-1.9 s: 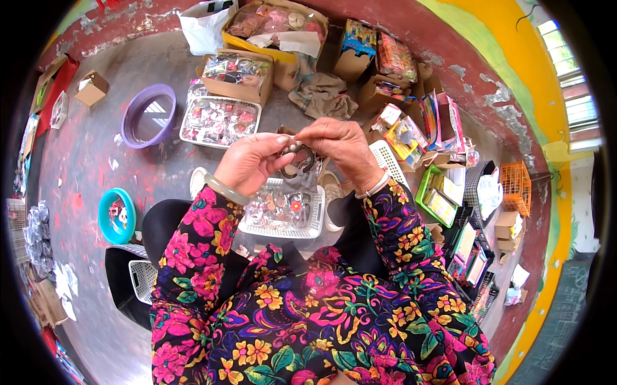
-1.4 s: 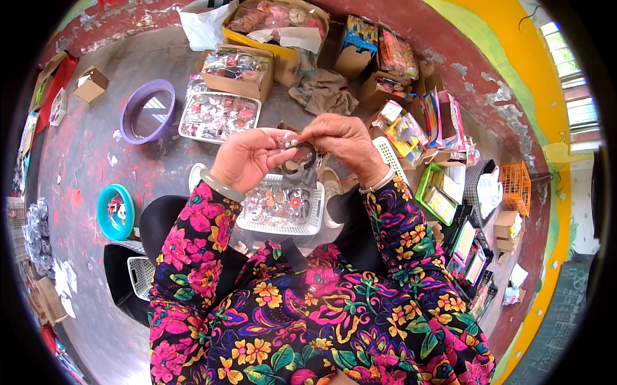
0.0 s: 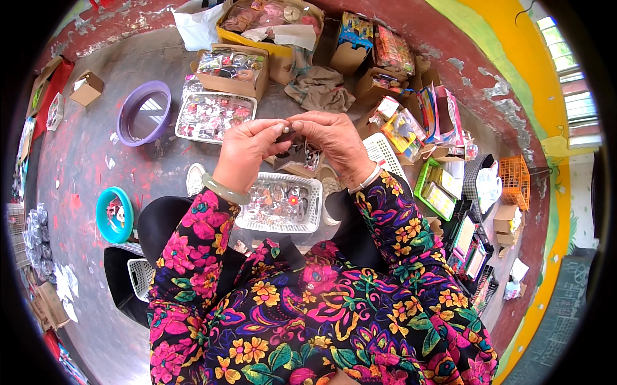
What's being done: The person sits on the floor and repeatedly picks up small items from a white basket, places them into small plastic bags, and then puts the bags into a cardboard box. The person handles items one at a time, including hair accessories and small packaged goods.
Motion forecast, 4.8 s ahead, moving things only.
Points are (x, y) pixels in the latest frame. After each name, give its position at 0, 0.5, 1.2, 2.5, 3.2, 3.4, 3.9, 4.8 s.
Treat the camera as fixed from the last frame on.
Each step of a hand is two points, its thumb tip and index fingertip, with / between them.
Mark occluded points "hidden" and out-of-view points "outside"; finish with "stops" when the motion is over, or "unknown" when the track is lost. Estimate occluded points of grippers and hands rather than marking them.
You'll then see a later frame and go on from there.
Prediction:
black beaded hair tie in clear bag: (289, 141) (292, 145) (288, 141) (297, 149) (297, 151) (292, 150) (285, 122) (285, 210)
left hand: (276, 127)/(285, 122) (276, 125)/(285, 125) (271, 121)/(282, 122) (282, 130)/(292, 122) (290, 137)/(294, 147) (282, 130)/(288, 138) (266, 116)/(276, 115) (246, 121)/(262, 122)
right hand: (299, 124)/(291, 124) (304, 121)/(300, 127) (303, 116)/(299, 119) (306, 121)/(301, 126) (301, 128)/(299, 131) (328, 104)/(326, 108) (297, 130)/(294, 126) (290, 203)/(285, 200)

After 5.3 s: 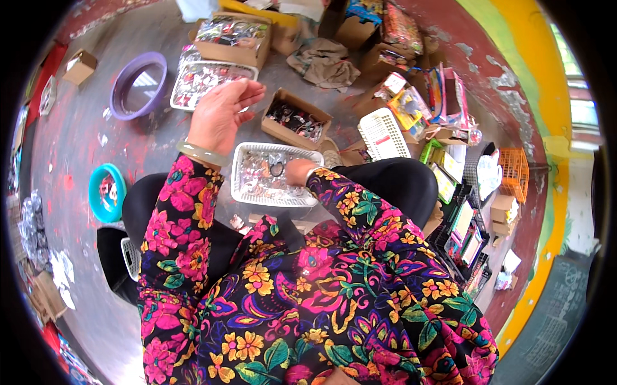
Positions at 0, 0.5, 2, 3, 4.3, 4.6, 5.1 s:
stack of clear bags with red strip: (385, 146) hidden (369, 93) (267, 117) (259, 121) stops
left hand: (240, 80)/(255, 84) (216, 66)/(227, 75) (286, 101)/(282, 72) (272, 103)/(277, 93) (256, 109)/(259, 100) (253, 105)/(256, 96) (258, 105)/(262, 96)
right hand: (287, 181)/(292, 175) (388, 118)/(385, 116) (374, 100)/(372, 92) (274, 96)/(280, 90) (270, 105)/(268, 90) (266, 111)/(264, 98) (268, 104)/(269, 92)

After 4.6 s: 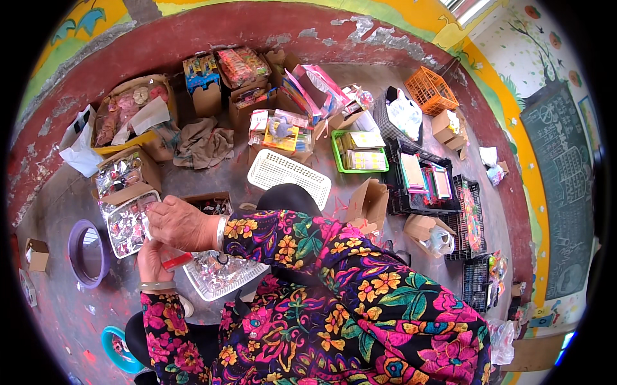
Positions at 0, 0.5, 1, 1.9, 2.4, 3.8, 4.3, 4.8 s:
stack of clear bags with red strip: (166, 244) (166, 244) (167, 243) (171, 233) (156, 230) (170, 223) (175, 222) (177, 222)
left hand: (159, 232)/(158, 223) (161, 232)/(160, 222) (164, 229)/(161, 216) (170, 226)/(168, 212) (145, 222)/(146, 212) (170, 222)/(174, 216) (185, 228)/(186, 221) (191, 234)/(187, 216)
right hand: (163, 237)/(156, 229) (161, 231)/(156, 222) (165, 223)/(161, 215) (164, 212)/(176, 208) (164, 232)/(171, 228) (175, 204)/(174, 201) (174, 204)/(175, 206) (170, 201)/(170, 205)

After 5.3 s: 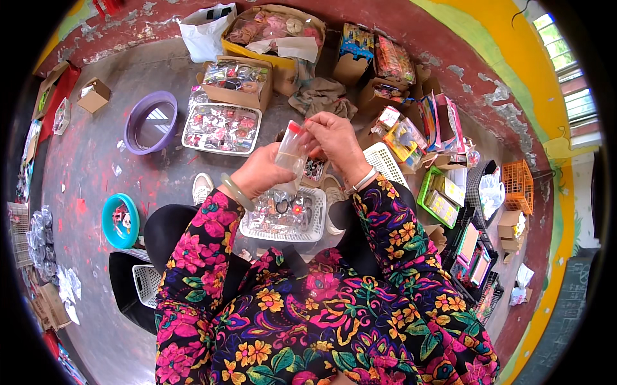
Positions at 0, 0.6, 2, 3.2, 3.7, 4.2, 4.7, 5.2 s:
stack of clear bags with red strip: (290, 156) (290, 156) (397, 166) hidden hidden hidden hidden hidden
single clear bag with red strip: hidden (315, 130) (293, 165) (276, 128) (278, 137) (282, 135) (281, 137) (270, 143)
left hand: (295, 176)/(299, 156) (295, 176)/(301, 155) (289, 158)/(290, 154) (263, 123)/(266, 120) (272, 135)/(278, 133) (266, 129)/(275, 126) (279, 144)/(279, 139) (266, 147)/(271, 143)
right hand: (307, 121)/(304, 128) (320, 111)/(314, 118) (409, 173)/(409, 173) (306, 128)/(301, 126) (296, 130)/(295, 137) (303, 119)/(299, 128) (286, 140)/(285, 140) (282, 141)/(279, 138)

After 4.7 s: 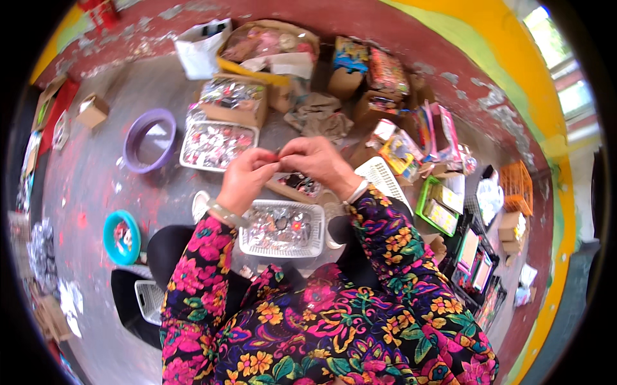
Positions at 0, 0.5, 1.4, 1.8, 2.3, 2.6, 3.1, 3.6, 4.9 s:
single clear bag with red strip: (278, 158) (267, 164) (272, 164) (267, 155) (272, 152) (278, 152) (281, 162) (277, 162) (262, 146)
left hand: (276, 165)/(276, 159) (263, 168)/(268, 164) (267, 165)/(270, 163) (265, 156)/(274, 153) (267, 153)/(277, 149) (273, 155)/(277, 147) (277, 163)/(280, 146) (274, 170)/(283, 158) (248, 149)/(256, 142)
right hand: (283, 161)/(281, 161) (279, 163)/(276, 159) (279, 162)/(275, 156) (279, 169)/(277, 163) (278, 172)/(277, 162) (277, 170)/(276, 165) (282, 171)/(281, 170) (284, 166)/(280, 161) (290, 153)/(279, 146)

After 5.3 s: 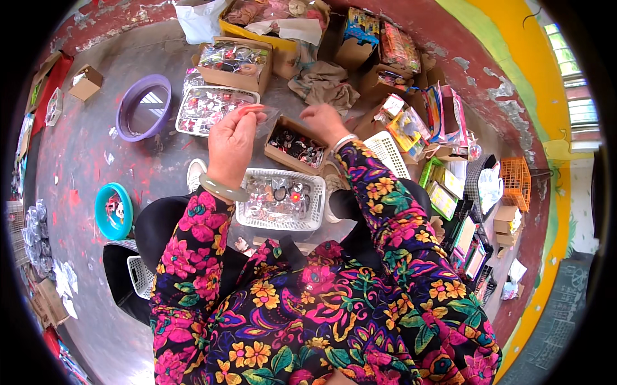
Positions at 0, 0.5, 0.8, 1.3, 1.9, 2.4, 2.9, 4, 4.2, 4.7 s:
single clear bag with red strip: (258, 113) (247, 128) (244, 129) (248, 119) (257, 121) (262, 124) (267, 134) (282, 137) (283, 137) (287, 144)
thin hair tie with green ornament: hidden hidden hidden (295, 136) (294, 116) (291, 103) (279, 124) (287, 123) stops
left hand: (250, 114)/(261, 108) (232, 128)/(246, 120) (231, 129)/(245, 123) (240, 119)/(252, 114) (249, 119)/(260, 118) (254, 122)/(265, 120) (267, 130)/(278, 133) (285, 143)/(289, 132) (287, 143)/(291, 135) (287, 149)/(293, 138)
right hand: (307, 119)/(302, 117) (291, 150)/(289, 146) (292, 148)/(293, 148) (296, 131)/(296, 131) (299, 101)/(290, 98) (290, 104)/(284, 109) (283, 128)/(275, 124) (290, 123)/(287, 121) (291, 115)/(289, 116) (302, 115)/(292, 111)

